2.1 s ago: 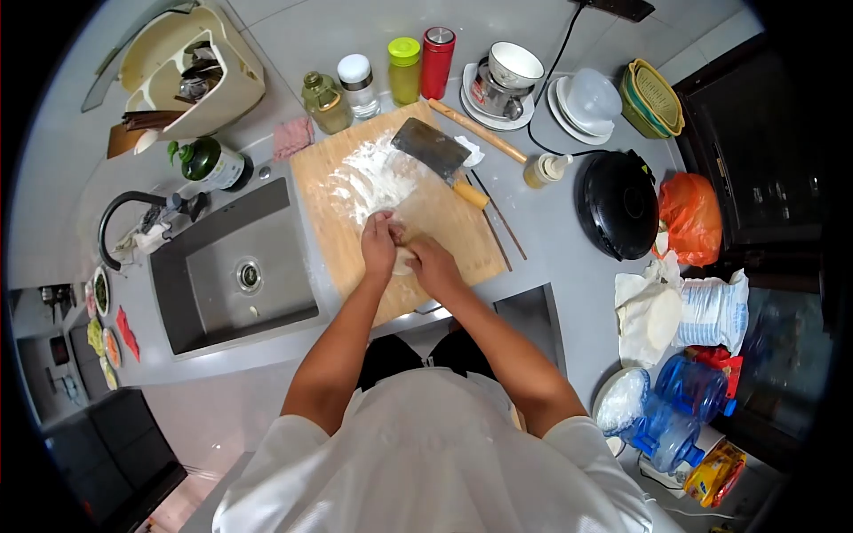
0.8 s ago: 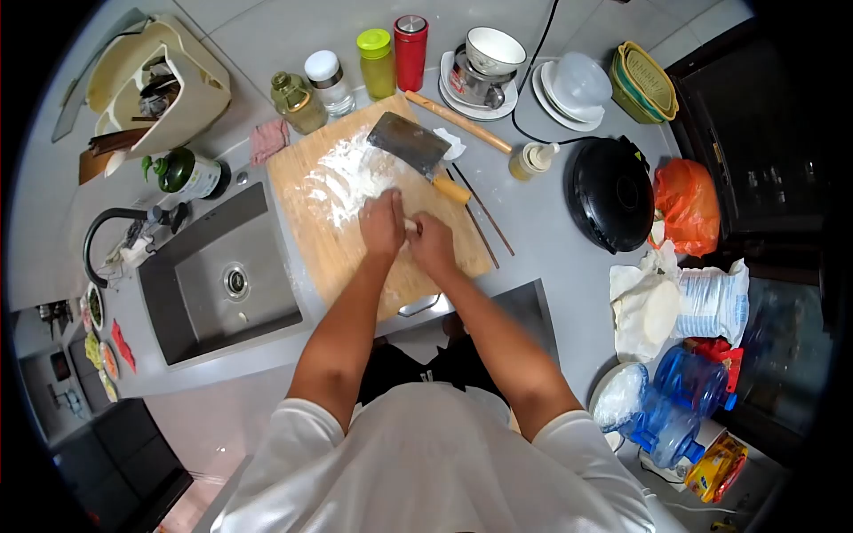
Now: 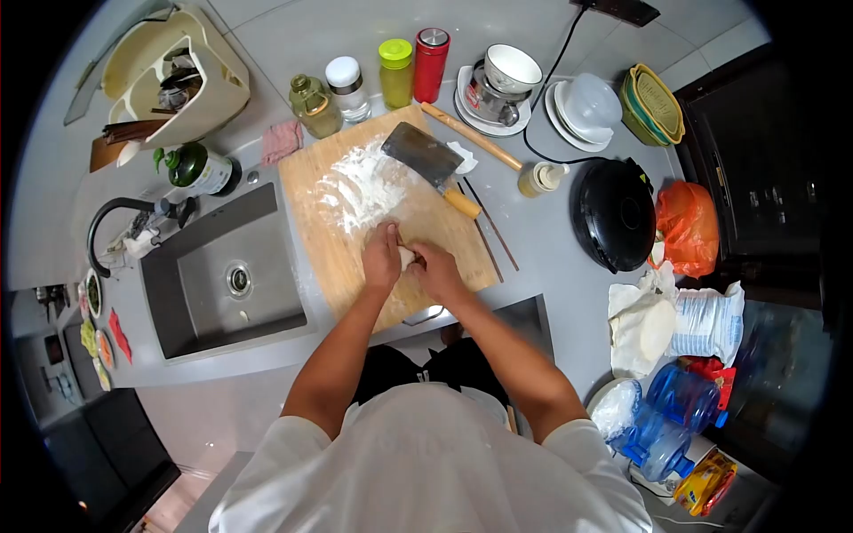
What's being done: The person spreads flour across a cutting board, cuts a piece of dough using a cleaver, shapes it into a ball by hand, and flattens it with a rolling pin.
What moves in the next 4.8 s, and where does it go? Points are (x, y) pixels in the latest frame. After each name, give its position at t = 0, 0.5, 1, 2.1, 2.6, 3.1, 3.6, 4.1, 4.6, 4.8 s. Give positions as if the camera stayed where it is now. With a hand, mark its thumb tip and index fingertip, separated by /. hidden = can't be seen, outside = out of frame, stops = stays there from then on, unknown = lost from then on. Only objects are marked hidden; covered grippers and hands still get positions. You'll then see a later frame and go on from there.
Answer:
ball of dough: (405, 256) (383, 263) (365, 258) (355, 245) (352, 245) (351, 251) (352, 257) (354, 263) (355, 266) (360, 271)
left hand: (389, 225)/(391, 223) (368, 238)/(368, 236) (348, 232)/(351, 233) (334, 215)/(338, 220) (332, 218)/(341, 222) (326, 218)/(341, 225) (327, 217)/(343, 222) (330, 227)/(347, 228) (333, 229)/(347, 231) (342, 239)/(346, 239)
right hand: (413, 265)/(406, 246) (384, 275)/(382, 255) (373, 267)/(374, 257) (357, 252)/(362, 244) (357, 253)/(358, 244) (351, 257)/(354, 244) (351, 259)/(353, 244) (355, 265)/(352, 251) (358, 272)/(355, 257) (366, 281)/(366, 267)

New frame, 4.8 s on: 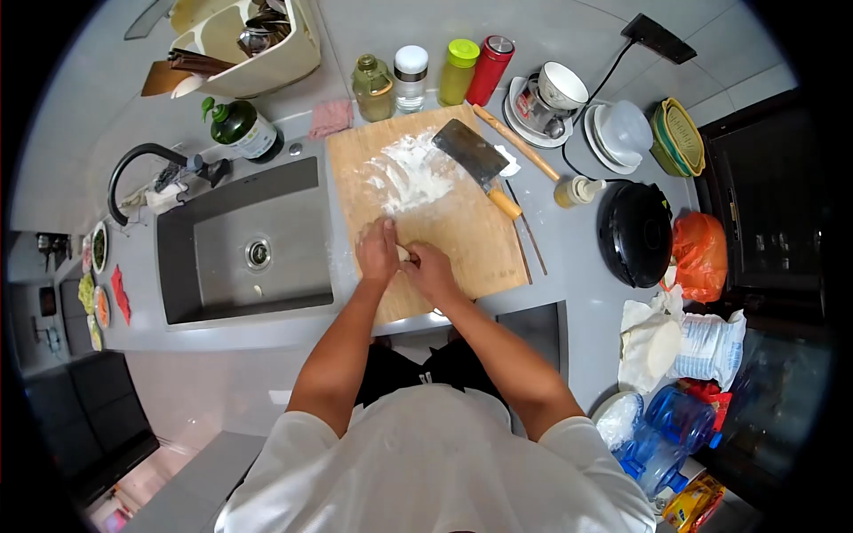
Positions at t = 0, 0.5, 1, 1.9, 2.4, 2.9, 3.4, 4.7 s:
ball of dough: (403, 253) (404, 249) (404, 245) (406, 258) (403, 255) (405, 254) (412, 252) (378, 266)
left hand: (388, 220)/(388, 221) (391, 214)/(390, 216) (392, 213)/(390, 215) (391, 226)/(394, 230) (390, 221)/(392, 225) (390, 217)/(391, 224) (378, 257)/(379, 234) (389, 276)/(371, 251)
right hand: (405, 265)/(407, 251) (404, 260)/(405, 247) (403, 257)/(407, 249) (406, 269)/(408, 254) (403, 267)/(406, 254) (402, 266)/(408, 252) (429, 273)/(437, 242) (420, 233)/(408, 216)

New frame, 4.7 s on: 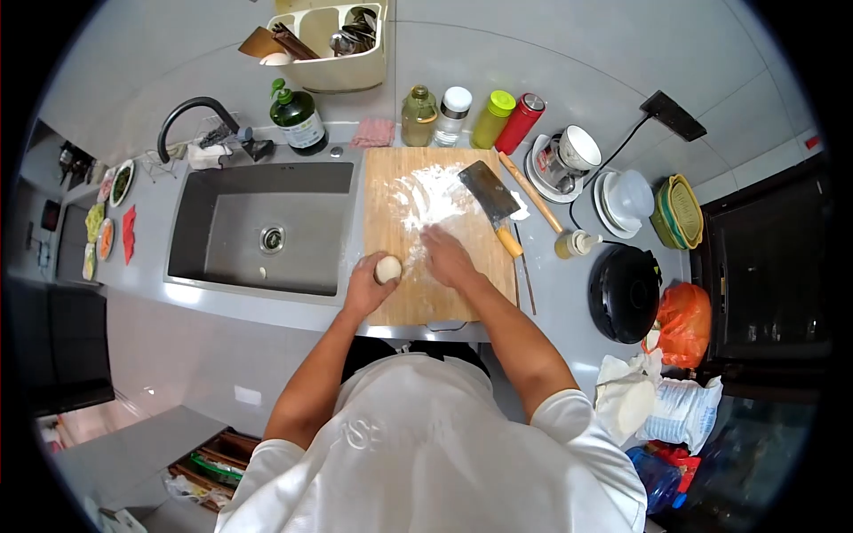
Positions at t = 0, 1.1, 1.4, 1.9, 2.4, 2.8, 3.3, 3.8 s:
ball of dough: (388, 269) (422, 272) (417, 288) (423, 287) (422, 278) stops
left hand: (395, 280)/(384, 255) (416, 245)/(412, 248) (412, 259)/(414, 261) (420, 255)/(421, 261) (421, 246)/(419, 250) (419, 256)/(417, 259) (411, 246)/(412, 249) (416, 247)/(413, 248)
right hand: (431, 251)/(423, 233) (419, 283)/(424, 266) (414, 299)/(418, 281) (420, 298)/(425, 287) (418, 287)/(425, 278) (417, 294)/(420, 281) (413, 288)/(420, 274) (417, 284)/(422, 277)

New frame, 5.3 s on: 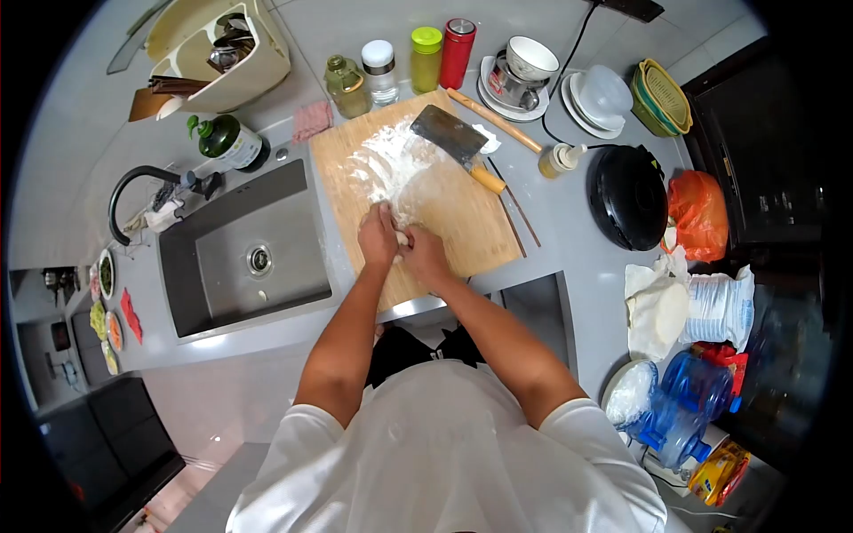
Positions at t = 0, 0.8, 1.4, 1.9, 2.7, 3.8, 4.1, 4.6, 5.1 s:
ball of dough: (401, 239) (405, 243) (406, 224) (406, 219) (406, 229) (397, 230) (400, 200) (385, 208) (390, 229)
left hand: (385, 205)/(387, 209) (387, 214)/(389, 217) (390, 195)/(388, 202) (385, 189)/(390, 194) (387, 197)/(387, 198) (370, 238)/(369, 227) stops
right hand: (404, 251)/(402, 235) (408, 253)/(407, 243) (408, 232)/(411, 221) (409, 226)/(410, 210) (406, 239)/(407, 224) (392, 239)/(402, 212) (389, 208)/(391, 186) (384, 221)/(373, 203) (393, 237)/(377, 224)

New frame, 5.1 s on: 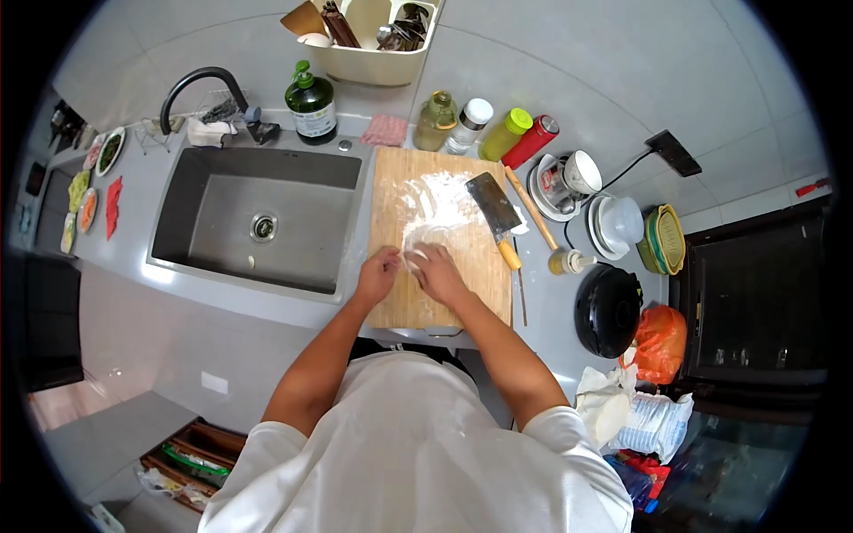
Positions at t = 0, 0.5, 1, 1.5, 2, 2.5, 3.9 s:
ball of dough: (418, 260) (414, 257) (422, 261) (423, 259) (431, 255) (439, 250) hidden
right hand: (418, 268)/(410, 250) (415, 267)/(403, 248) (423, 273)/(425, 246) (414, 268)/(425, 235) (396, 274)/(412, 241) (433, 260)/(448, 233) (414, 280)/(421, 257)

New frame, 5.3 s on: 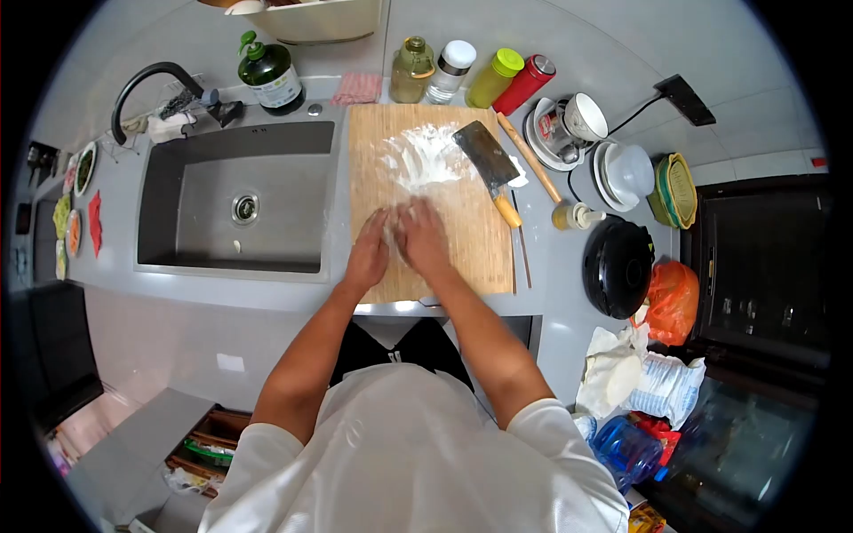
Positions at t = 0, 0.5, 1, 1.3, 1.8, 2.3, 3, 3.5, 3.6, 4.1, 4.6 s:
ball of dough: hidden (421, 231) (418, 229) (421, 229) (432, 232) (432, 232) (432, 232) (430, 228) (430, 222) (431, 212) (426, 236)
wooden rolling pin: (529, 156) (529, 156) (529, 156) (529, 156) (529, 156) (530, 155) (477, 180) (430, 226) (429, 212) (430, 207) (436, 252)
left hand: (378, 243)/(386, 210) (376, 247)/(386, 213) (377, 247)/(390, 216) (375, 241)/(389, 211) (431, 210)/(451, 188) (509, 175)/(519, 151) (412, 184)/(415, 160) (399, 208)/(385, 181) (401, 193)/(385, 166) (402, 191)/(388, 167) (414, 230)/(411, 227)
right hand: (400, 231)/(402, 207) (412, 248)/(430, 212) (404, 253)/(419, 215) (410, 248)/(429, 210) (497, 228)/(501, 210) (543, 179)/(549, 169) (505, 215)/(510, 198) (457, 233)/(468, 210) (455, 215)/(470, 190) (452, 205)/(470, 178) (467, 261)/(460, 247)

